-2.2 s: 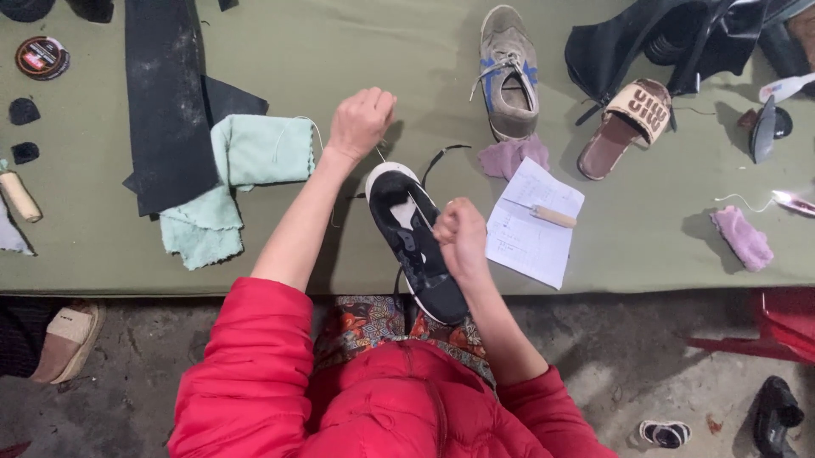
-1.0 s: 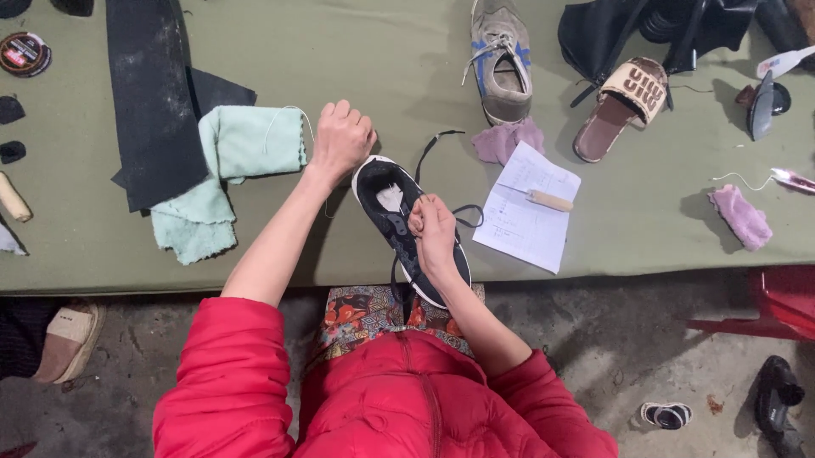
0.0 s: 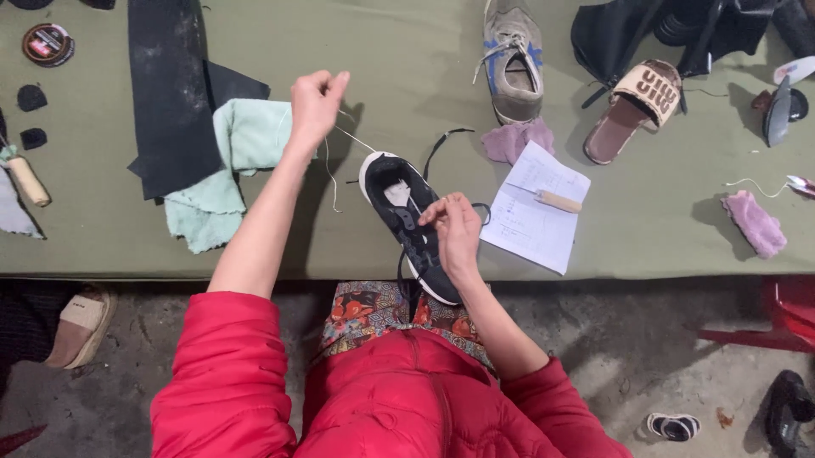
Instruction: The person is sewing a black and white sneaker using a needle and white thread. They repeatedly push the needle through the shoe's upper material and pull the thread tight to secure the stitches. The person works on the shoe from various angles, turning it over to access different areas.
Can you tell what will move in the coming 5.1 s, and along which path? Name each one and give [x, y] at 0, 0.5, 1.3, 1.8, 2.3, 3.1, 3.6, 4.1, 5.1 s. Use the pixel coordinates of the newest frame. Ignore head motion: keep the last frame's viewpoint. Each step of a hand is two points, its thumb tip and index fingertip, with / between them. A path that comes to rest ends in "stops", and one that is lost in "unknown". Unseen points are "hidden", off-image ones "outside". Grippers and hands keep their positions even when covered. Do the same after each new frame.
black and white sneaker: [410, 229] [406, 226] [396, 171] [420, 179] [430, 181] [426, 167] [428, 171] [427, 165] [449, 186]
white sewing thread: [357, 140] [340, 95] hidden hidden hidden [404, 147] [380, 199] [361, 239] [342, 159]
left hand: [344, 74]/[322, 100] [251, 58]/[224, 16] [382, 179]/[364, 160] [421, 190]/[397, 177] [401, 152]/[435, 131] [394, 159]/[395, 158] [401, 145]/[401, 143] [345, 178]/[350, 177] [290, 197]/[296, 206]
right hand: [447, 198]/[441, 207] [451, 162]/[448, 145] [420, 159]/[430, 122] [422, 164]/[450, 132] [431, 155]/[455, 127] [427, 153]/[449, 121] [441, 153]/[466, 120] [438, 144]/[465, 114] [448, 117]/[446, 97]

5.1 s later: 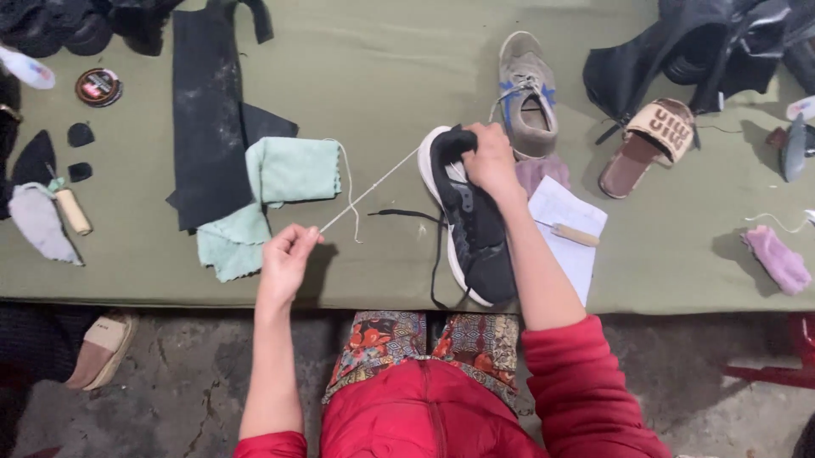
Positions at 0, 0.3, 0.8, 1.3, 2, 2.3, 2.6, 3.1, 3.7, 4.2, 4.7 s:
black and white sneaker: [467, 216] [460, 216] [476, 206] [473, 208] [475, 210] [475, 210] [477, 210] [476, 215] [455, 217] [447, 178] [451, 164]
white sewing thread: [367, 192] [352, 195] [363, 187] [337, 207] [381, 181] [358, 196] [338, 211] [317, 234] [321, 233] [330, 230] [338, 231]
left hand: [316, 227]/[322, 236] [291, 231]/[296, 241] [292, 203]/[303, 217] [223, 254]/[227, 262] [365, 200]/[379, 204] [316, 238]/[331, 240] [273, 269]/[277, 270] [395, 178]/[387, 148] [395, 170]/[399, 166] [390, 147]/[399, 143] [405, 174]/[416, 165]
right hand: [467, 151]/[466, 133] [453, 165]/[457, 146] [399, 160]/[400, 161] [394, 158]/[397, 159] [392, 155]/[398, 155] [391, 155]/[398, 154] [394, 154]/[401, 154] [398, 164]/[402, 126] [442, 173]/[454, 141] [481, 150]/[464, 120] [462, 169]/[478, 141]

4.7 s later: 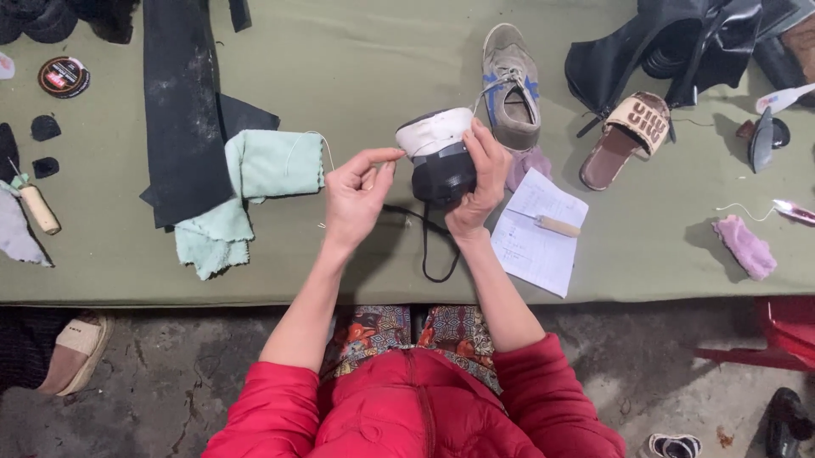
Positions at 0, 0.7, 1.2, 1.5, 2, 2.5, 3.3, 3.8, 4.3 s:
black and white sneaker: [438, 158] [429, 152] [435, 160] [429, 224] [434, 237] [435, 234] [430, 232] [423, 232] [422, 226]
white sewing thread: [323, 226] [326, 228] [326, 229] [361, 222] stops
wooden-handled awl: [554, 225] [554, 225] [554, 225] [554, 225] [554, 225] [560, 223] [466, 203] [436, 185] [428, 181]
left hand: [392, 167]/[402, 158] [379, 163]/[404, 137] [389, 173]/[411, 139] [377, 171]/[397, 139] [413, 180]/[405, 164] [407, 173]/[400, 166] [399, 169]/[398, 170] [388, 166]/[394, 166] [391, 162]/[395, 165]
right hand: [449, 162]/[465, 134] [450, 161]/[451, 124] [471, 158]/[460, 128] [443, 161]/[435, 137] [438, 177]/[440, 164] [526, 211]/[522, 194] [453, 209]/[458, 204] [431, 197]/[434, 184] [426, 191]/[428, 189]

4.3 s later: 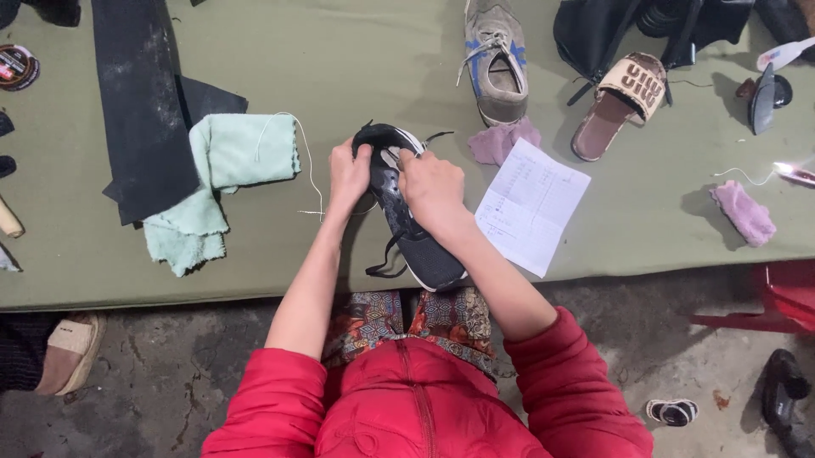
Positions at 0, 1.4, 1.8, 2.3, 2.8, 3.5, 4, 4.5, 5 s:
wooden-handled awl: [402, 163] [400, 168] [413, 172] [407, 176] [414, 166] [410, 144] [402, 140] [406, 148] [401, 153]
right hand: [405, 174]/[407, 171] [401, 177]/[402, 165] [412, 190]/[415, 170] [403, 187]/[410, 174] [410, 180]/[417, 165] [408, 149]/[413, 152] [410, 149]/[413, 148] [405, 164]/[414, 156] [400, 167]/[411, 158]

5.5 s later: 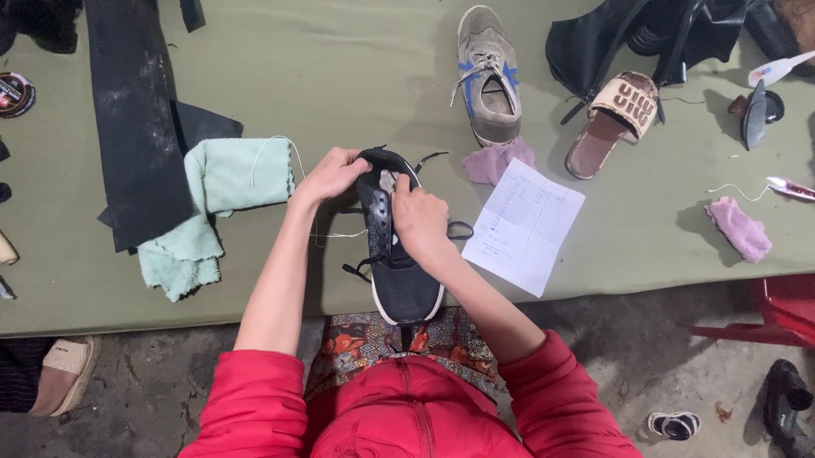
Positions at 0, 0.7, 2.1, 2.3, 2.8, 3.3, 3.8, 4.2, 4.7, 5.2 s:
black and white sneaker: [399, 239] [398, 245] [405, 234] [406, 233] [406, 229] [388, 226] [386, 230] [387, 222] [365, 230] [395, 169]
white sewing thread: [341, 235] [341, 235] [295, 267] [376, 206] [378, 204] [349, 223] [335, 233] [335, 234] [392, 215] [389, 203]
wooden-handled awl: [396, 186] [400, 203] hidden hidden hidden [393, 203] [385, 189] [387, 173] [426, 182] [443, 146]
left hand: [367, 169]/[366, 178] [381, 190]/[376, 163] [370, 236]/[383, 201] [384, 207]/[384, 200] [368, 195]/[384, 186] [393, 195]/[358, 146] [355, 159]/[365, 144] [354, 150]/[358, 158] [356, 155]/[368, 155] [367, 191]/[370, 134]
right hand: [397, 197]/[406, 187] [403, 208]/[408, 189] [419, 249]/[428, 233] [421, 249]/[429, 231] [418, 246]/[424, 233] [391, 205]/[396, 185] [385, 194]/[387, 179] [387, 186]/[393, 171] [423, 200]/[416, 170] [419, 146]/[445, 116]

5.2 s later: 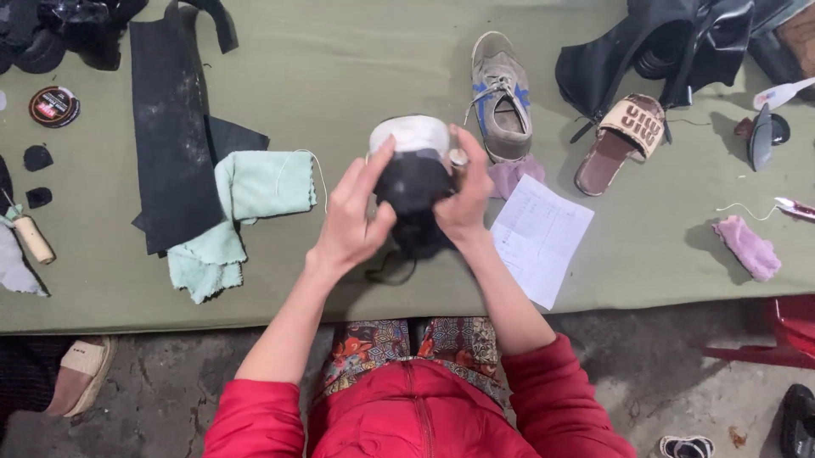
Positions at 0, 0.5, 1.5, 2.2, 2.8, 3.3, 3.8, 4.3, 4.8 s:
black and white sneaker: [413, 178] [419, 187] [413, 189] [408, 196] [408, 191] [411, 179] [409, 184] [427, 249] [429, 243]
white sewing thread: [408, 207] [409, 179] [396, 179] [379, 187] hidden hidden hidden [450, 230] [450, 230]
wooden-handled awl: [457, 158] [465, 186] [455, 175] [443, 179] [449, 175] [455, 166] [449, 159] [435, 166] [452, 162]
left hand: [387, 198]/[391, 145] [399, 183]/[398, 174] [375, 178]/[375, 178] [365, 181]/[373, 178] [371, 188]/[388, 185] [368, 199]/[397, 164] [404, 198]/[376, 143] [396, 181]/[400, 171] [400, 179]/[404, 178]
right hand: [434, 158]/[459, 130] [438, 179]/[465, 159] [433, 173]/[455, 152] [422, 176]/[443, 155] [428, 175]/[448, 151] [435, 166]/[456, 144] [438, 169]/[445, 140] [428, 185]/[425, 162] [456, 177]/[451, 148]

